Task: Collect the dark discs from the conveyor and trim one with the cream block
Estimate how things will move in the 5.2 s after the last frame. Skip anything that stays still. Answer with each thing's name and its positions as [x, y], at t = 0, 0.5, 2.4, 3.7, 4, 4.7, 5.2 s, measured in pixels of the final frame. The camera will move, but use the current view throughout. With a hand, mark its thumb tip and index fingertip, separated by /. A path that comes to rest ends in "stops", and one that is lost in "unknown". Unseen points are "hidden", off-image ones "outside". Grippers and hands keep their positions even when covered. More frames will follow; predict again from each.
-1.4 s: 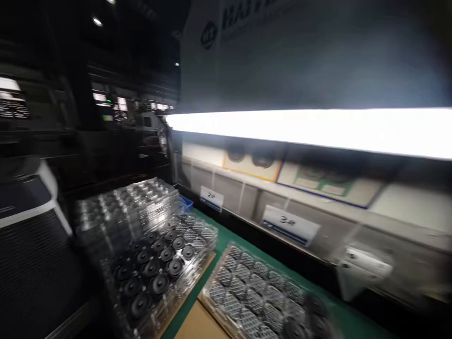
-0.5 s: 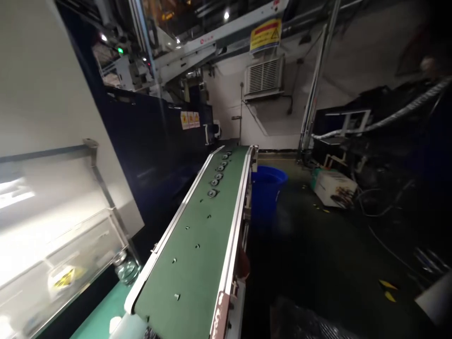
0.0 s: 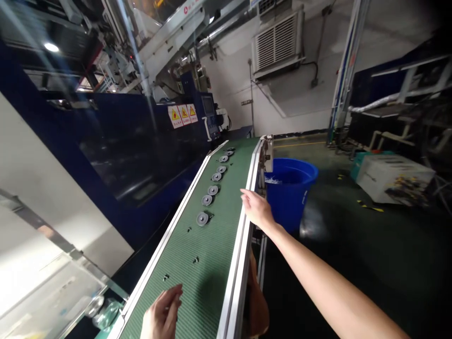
right hand: [245, 199]/[242, 192] [215, 179]/[217, 177] outside unknown

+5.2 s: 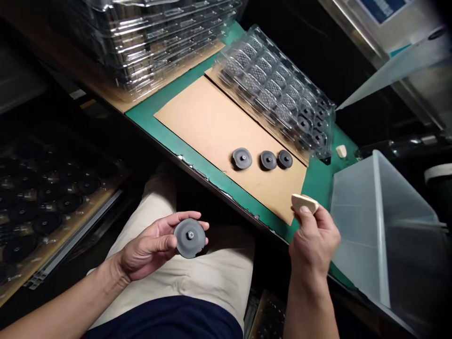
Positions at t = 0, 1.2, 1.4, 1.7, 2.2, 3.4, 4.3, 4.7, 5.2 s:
dark plastic disc: [189, 237] [226, 303] [223, 301] [232, 330] [226, 328] [210, 310] [215, 324] [212, 335] [207, 329]
cream wedge block: [304, 203] [263, 294] [258, 300] [255, 331] [248, 312] [241, 318] [240, 321] [232, 325] [225, 322]
left hand: [179, 242]/[199, 217] [225, 314]/[228, 273] [224, 316]/[222, 263] outside/[228, 278] outside/[221, 276] [203, 309]/[210, 267] [207, 304]/[218, 282] [212, 307]/[223, 292] [213, 306]/[216, 284]
right hand: [300, 207]/[297, 199] [279, 304]/[257, 284] [271, 316]/[251, 301] outside [255, 328]/[242, 327] [252, 335]/[241, 314] [245, 335]/[235, 327] outside/[230, 332] [234, 335]/[225, 320]

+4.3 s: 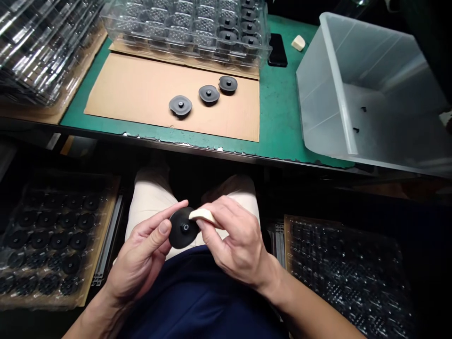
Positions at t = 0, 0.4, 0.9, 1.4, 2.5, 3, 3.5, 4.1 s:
dark plastic disc: [184, 228] [183, 235] [182, 236] [181, 231] [177, 234] [178, 248] [166, 211] [171, 229]
cream wedge block: [203, 218] [197, 223] [193, 225] [194, 219] [189, 223] [179, 236] [186, 220] [185, 220]
left hand: [168, 216]/[181, 202] [174, 217]/[190, 209] [176, 217]/[189, 209] [173, 218]/[184, 207] [172, 218]/[186, 212] [170, 221]/[186, 218] [172, 229]/[153, 195] [158, 226]/[171, 207]
right hand: [202, 221]/[196, 222] [200, 229]/[191, 225] [198, 227]/[189, 221] [196, 222]/[189, 221] [192, 222]/[184, 222] [185, 231]/[178, 231] [182, 218]/[190, 235] [185, 222]/[183, 223]

